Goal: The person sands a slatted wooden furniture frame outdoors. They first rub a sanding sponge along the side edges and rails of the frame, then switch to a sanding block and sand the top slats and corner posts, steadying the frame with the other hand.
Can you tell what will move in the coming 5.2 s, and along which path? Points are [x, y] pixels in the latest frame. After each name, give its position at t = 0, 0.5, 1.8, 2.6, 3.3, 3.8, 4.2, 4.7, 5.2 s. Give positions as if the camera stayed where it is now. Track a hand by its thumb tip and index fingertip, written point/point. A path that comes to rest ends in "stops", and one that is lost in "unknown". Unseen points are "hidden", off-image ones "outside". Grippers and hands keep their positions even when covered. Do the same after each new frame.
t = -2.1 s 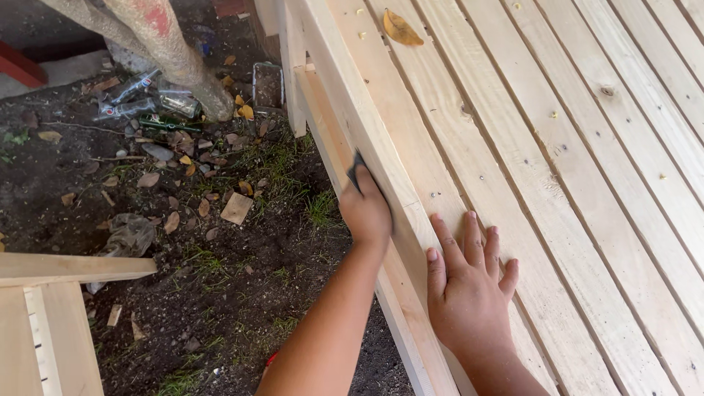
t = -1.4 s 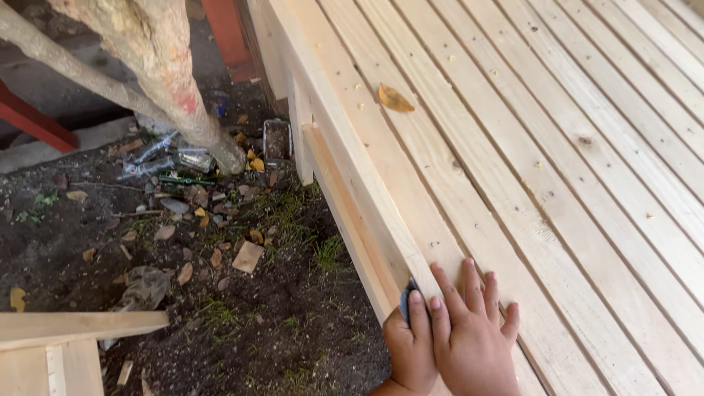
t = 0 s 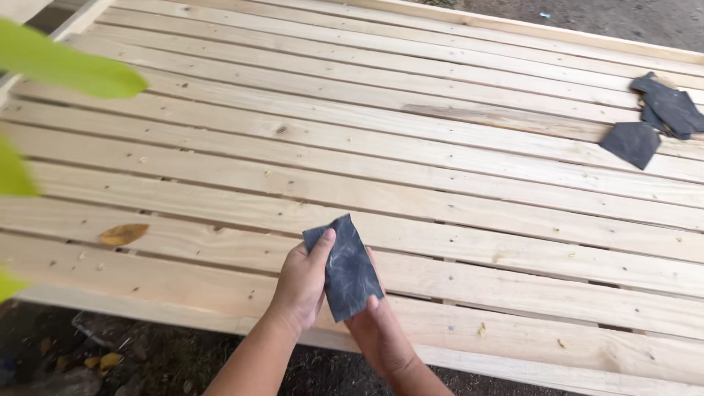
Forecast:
black sandpaper piece with tan backing: [347, 267] [458, 304] [249, 334] [391, 364] [351, 349] [325, 340] [490, 379] [484, 386] [465, 369]
left hand: [330, 235]/[346, 245] [357, 322]/[366, 302] [317, 297]/[334, 285] [306, 290]/[319, 284] [303, 292]/[315, 286] [302, 289]/[314, 285] [297, 282]/[309, 279] [288, 263]/[298, 257] [348, 311]/[367, 285]
right hand: [373, 286]/[360, 255] [439, 345]/[453, 311] [214, 313]/[260, 324] [358, 356]/[386, 359] [319, 350]/[335, 344] [314, 343]/[342, 345] [441, 356]/[486, 369] [447, 373]/[478, 372] [427, 372]/[458, 371]

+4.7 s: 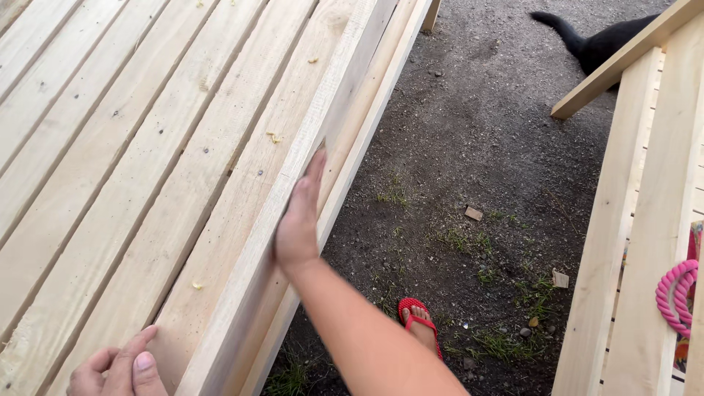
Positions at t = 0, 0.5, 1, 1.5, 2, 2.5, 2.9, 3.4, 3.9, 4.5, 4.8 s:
black sandpaper piece with tan backing: [319, 152] [311, 165] [316, 179] [320, 173] [300, 183] [321, 144] [320, 145] [362, 69] [365, 43] [368, 39] outside
left hand: [141, 349]/[144, 332] [223, 279]/[203, 248] [237, 272]/[216, 238] [229, 269]/[211, 237] [232, 266]/[213, 233] [236, 267]/[216, 236] [242, 267]/[221, 236] [257, 243]/[239, 211] [301, 139]/[275, 110] [304, 134]/[282, 106] [351, 47]/[333, 25]
right hand: [293, 187]/[311, 153] [302, 207]/[316, 173] [306, 198]/[314, 182] [306, 184]/[312, 182] [295, 179]/[311, 165] [311, 159]/[322, 143] [304, 170]/[319, 148] [357, 79]/[362, 73] [356, 59]/[363, 47] [359, 44]/[370, 33] outside

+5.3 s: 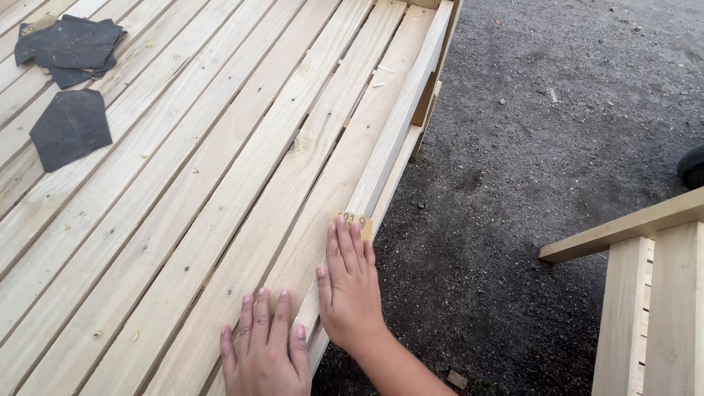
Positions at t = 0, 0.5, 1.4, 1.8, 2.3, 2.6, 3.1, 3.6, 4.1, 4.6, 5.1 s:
black sandpaper piece with tan backing: [352, 225] [359, 192] [367, 222] [371, 214] outside outside outside outside outside outside outside
left hand: [298, 326]/[282, 290] [294, 328]/[277, 294] [295, 338]/[280, 303] [298, 326]/[275, 286] outside outside outside outside outside outside outside
right hand: [325, 263]/[338, 222] [341, 226]/[355, 191] [358, 242]/[367, 219] [364, 229]/[371, 209] outside outside outside outside outside outside outside

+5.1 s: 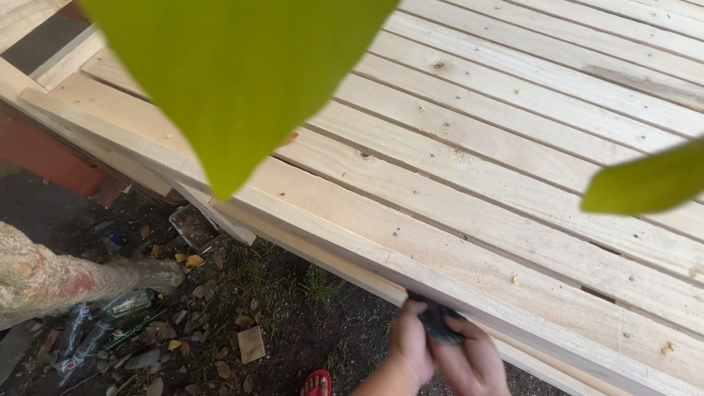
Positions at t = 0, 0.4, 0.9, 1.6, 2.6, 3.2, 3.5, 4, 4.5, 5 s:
black sandpaper piece with tan backing: [436, 317] [328, 258] [267, 219] hidden [405, 288] [507, 305] [354, 265] [617, 379] outside outside
left hand: [418, 299]/[432, 290] [304, 246]/[323, 239] [280, 224]/[281, 219] [259, 176]/[230, 167] [467, 297]/[470, 274] [536, 359]/[579, 362] [342, 280]/[382, 285] [593, 381]/outside outside outside
right hand: [447, 317]/[433, 298] [361, 264]/[343, 265] [388, 235]/[402, 204] [409, 233]/[403, 210] [604, 327]/[607, 299] [660, 376]/[692, 372] [662, 391]/[700, 386] outside outside outside

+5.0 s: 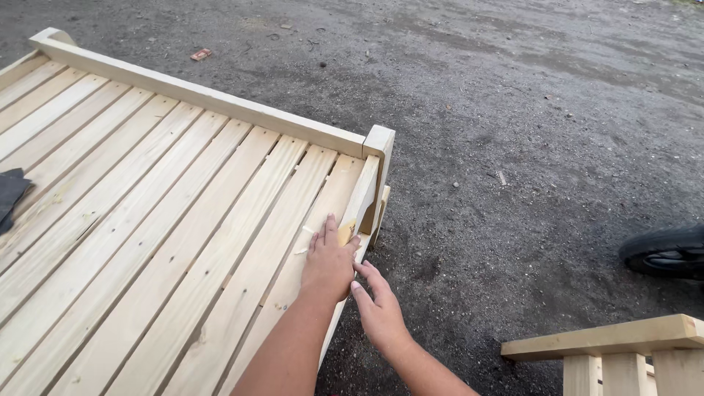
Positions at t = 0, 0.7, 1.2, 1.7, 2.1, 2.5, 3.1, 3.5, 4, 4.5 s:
black sandpaper piece with tan backing: [344, 234] [354, 206] [322, 271] [350, 213] [368, 173] [178, 308] [260, 349] [315, 215] [306, 243] [331, 191]
left hand: [352, 264]/[357, 239] [361, 227]/[367, 202] [325, 281]/[317, 262] [355, 220]/[348, 202] [365, 189]/[362, 177] [186, 322]/[184, 297] [297, 358]/[302, 340] [343, 225]/[351, 208] [331, 261]/[338, 244] [354, 208]/[361, 193]
right hand: [355, 287]/[355, 267] [370, 254]/[371, 237] [380, 256]/[378, 238] [387, 263]/[384, 248] [387, 241]/[385, 225] [300, 268]/[317, 229] [319, 253]/[319, 228] [358, 236]/[362, 226] [369, 207]/[377, 203] [374, 200]/[378, 200]

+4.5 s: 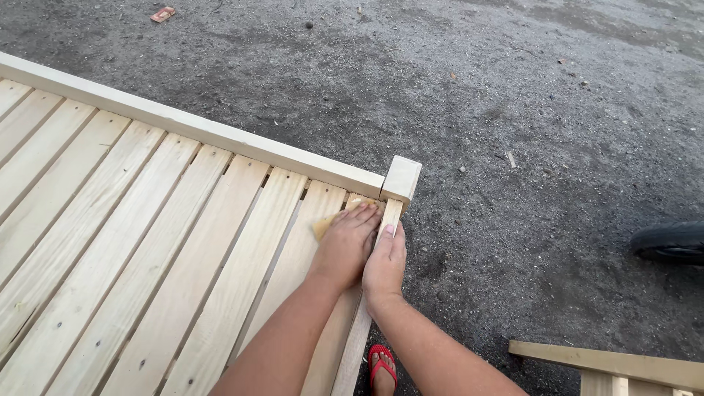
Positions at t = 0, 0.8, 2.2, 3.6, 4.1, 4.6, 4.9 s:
black sandpaper piece with tan backing: [339, 218] [325, 216] [326, 255] [282, 343] [305, 285] stops
left hand: [369, 240]/[375, 219] [359, 229]/[364, 209] [362, 276]/[369, 251] [310, 359]/[304, 325] [326, 319]/[318, 292] [250, 286]/[260, 306] [258, 288]/[267, 301]

